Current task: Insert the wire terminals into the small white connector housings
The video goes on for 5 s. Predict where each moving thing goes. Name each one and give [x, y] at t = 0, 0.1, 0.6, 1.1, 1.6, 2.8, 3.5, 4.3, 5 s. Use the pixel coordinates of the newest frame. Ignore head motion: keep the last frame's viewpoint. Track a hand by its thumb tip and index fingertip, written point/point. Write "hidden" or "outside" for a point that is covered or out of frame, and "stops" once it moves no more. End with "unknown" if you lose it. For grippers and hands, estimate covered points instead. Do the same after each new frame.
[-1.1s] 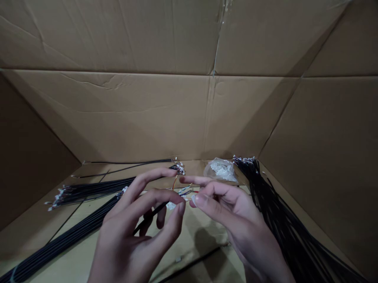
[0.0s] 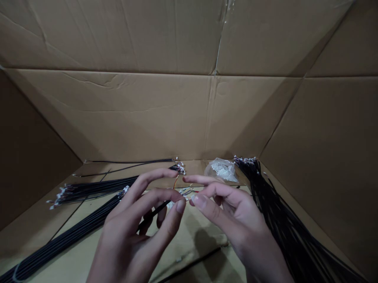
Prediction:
black cable with colored wire ends: [155, 213] [155, 212] [156, 210] [160, 206] [160, 208] [149, 222] [158, 224] [161, 213] [159, 211]
small white connector housing: [194, 199] [193, 198] [193, 199] [192, 198] [194, 203] [199, 208] [195, 199] [201, 203] [196, 207]
left hand: [187, 200]/[180, 203] [191, 201]/[181, 201] [178, 200]/[188, 202] [180, 201]/[186, 204] [174, 206]/[183, 206] [170, 191]/[176, 200] [182, 192]/[186, 208] [180, 198]/[186, 208] [177, 195]/[182, 209]
right hand: [192, 192]/[193, 207] [192, 191]/[192, 206] [192, 192]/[187, 200] [191, 192]/[190, 208] [190, 199]/[191, 209] [200, 206]/[201, 216] [195, 193]/[194, 202] [199, 198]/[198, 198] [189, 209]/[191, 212]

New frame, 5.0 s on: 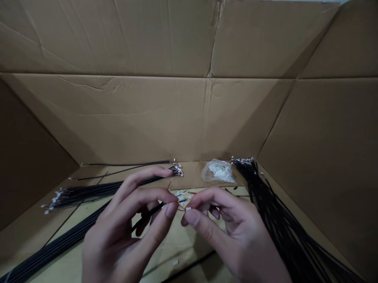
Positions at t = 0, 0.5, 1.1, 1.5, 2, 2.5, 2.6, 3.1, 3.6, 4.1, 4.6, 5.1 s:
black cable with colored wire ends: [150, 214] [152, 215] [154, 208] [153, 208] [153, 209] [155, 210] [155, 210] [142, 220] [135, 223] [137, 230] [143, 231] [146, 227]
small white connector housing: [188, 209] [189, 210] [186, 206] [184, 208] [184, 209] [185, 208] [184, 208] [188, 204] [188, 204] [178, 223] hidden hidden
left hand: [169, 198]/[174, 211] [169, 209]/[176, 216] [167, 208]/[174, 217] [168, 206]/[175, 214] [168, 207]/[173, 215] [172, 205]/[178, 211] [172, 205]/[177, 212] [162, 202]/[167, 213] [158, 205]/[165, 208] [159, 205]/[165, 209] [166, 207]/[177, 208] [173, 210]/[180, 210]
right hand: [181, 211]/[183, 215] [183, 201]/[186, 213] [182, 199]/[187, 209] [179, 200]/[183, 211] [181, 202]/[184, 215] [181, 203]/[182, 221] [181, 202]/[183, 221] [184, 198]/[189, 208] [186, 199]/[186, 202] [179, 218]/[180, 225] [183, 197]/[181, 214] [181, 207]/[179, 224]

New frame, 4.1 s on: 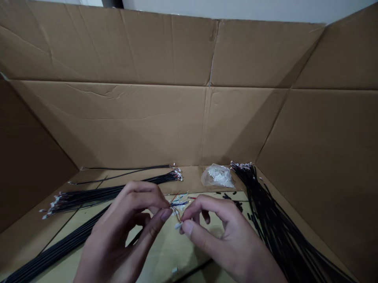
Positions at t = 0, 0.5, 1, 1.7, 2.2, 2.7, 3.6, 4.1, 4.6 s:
black cable with colored wire ends: [141, 233] [146, 234] [149, 230] [155, 222] [152, 222] [153, 218] [147, 220] stops
small white connector housing: [178, 226] hidden hidden hidden [191, 218] [188, 217] [183, 216] [178, 217] [179, 219]
left hand: [161, 209]/[167, 213] [167, 211]/[179, 212] [174, 213]/[181, 214] [176, 209]/[177, 218] [180, 210]/[170, 214] [172, 210]/[176, 211] [164, 221]/[167, 223] [163, 227]/[164, 221] [163, 223]/[166, 220]
right hand: [180, 222]/[181, 229] [184, 201]/[182, 218] [182, 211]/[180, 228] [182, 202]/[184, 203] [180, 203]/[180, 217] [182, 199]/[183, 213] [180, 208]/[182, 198] [174, 213]/[176, 200] [174, 212]/[176, 198]

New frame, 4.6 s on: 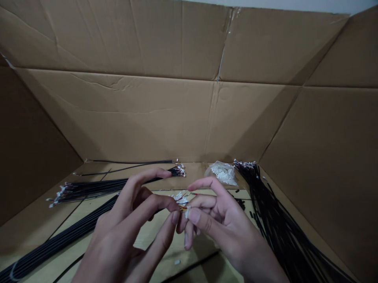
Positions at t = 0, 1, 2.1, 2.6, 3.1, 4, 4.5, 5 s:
black cable with colored wire ends: [154, 214] [182, 210] [183, 211] [186, 211] [187, 208] [185, 222] [146, 229] [185, 217]
small white connector housing: [188, 213] [189, 214] [189, 215] [191, 218] [192, 215] [189, 228] hidden hidden
left hand: [172, 217]/[174, 214] [173, 213]/[175, 213] [174, 211]/[179, 212] [171, 215]/[178, 213] [170, 214]/[180, 214] [167, 218]/[184, 216] [177, 224]/[175, 219] [164, 212]/[179, 215]
right hand: [183, 206]/[185, 193] [186, 206]/[188, 194] [180, 213]/[191, 196] [185, 214]/[192, 198] [182, 213]/[191, 195] [184, 234]/[172, 214] unknown

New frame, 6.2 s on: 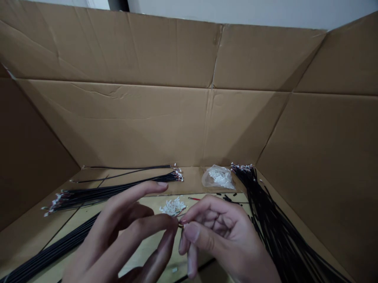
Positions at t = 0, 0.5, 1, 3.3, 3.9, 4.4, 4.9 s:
black cable with colored wire ends: [180, 224] [144, 234] [141, 234] hidden hidden [146, 230] [149, 226]
small white connector housing: hidden hidden [184, 234] [190, 221] [186, 221] [181, 217] [181, 210]
left hand: [158, 225]/[169, 220] [158, 226]/[168, 230] [157, 222]/[168, 239] unknown
right hand: [179, 230]/[183, 230] [180, 229]/[171, 247] [178, 251]/[183, 230] [184, 223]/[182, 228] [183, 215]/[184, 232] [171, 217]/[185, 226] [173, 206]/[186, 217]

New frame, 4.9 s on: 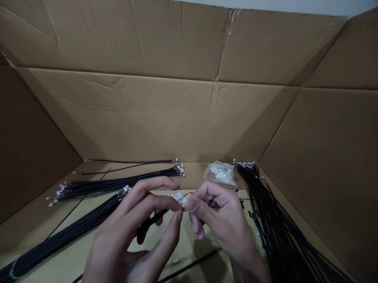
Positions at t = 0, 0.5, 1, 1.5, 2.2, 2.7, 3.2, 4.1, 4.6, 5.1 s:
black cable with colored wire ends: [154, 219] [155, 222] [164, 217] [163, 220] [185, 209] [185, 210] [187, 212] [189, 213] [190, 214] [157, 226]
small white connector housing: [185, 204] [188, 204] [190, 202] [192, 204] [193, 203] [193, 203] [191, 205] [192, 206] [192, 207] [190, 211]
left hand: [174, 210]/[179, 214] [175, 212]/[180, 213] [177, 211]/[184, 207] [174, 211]/[182, 210] [165, 217]/[178, 206] [167, 219]/[179, 208] [166, 216]/[179, 209] [186, 230]/[185, 214] [169, 222]/[182, 212] [169, 217]/[180, 219]
right hand: [178, 200]/[191, 212] [186, 196]/[196, 214] [187, 189]/[195, 212] [189, 192]/[188, 220] [190, 190]/[190, 221] [190, 191]/[191, 222] [190, 194]/[192, 229] [191, 195]/[192, 226] [190, 195]/[193, 230] [186, 208]/[188, 233]

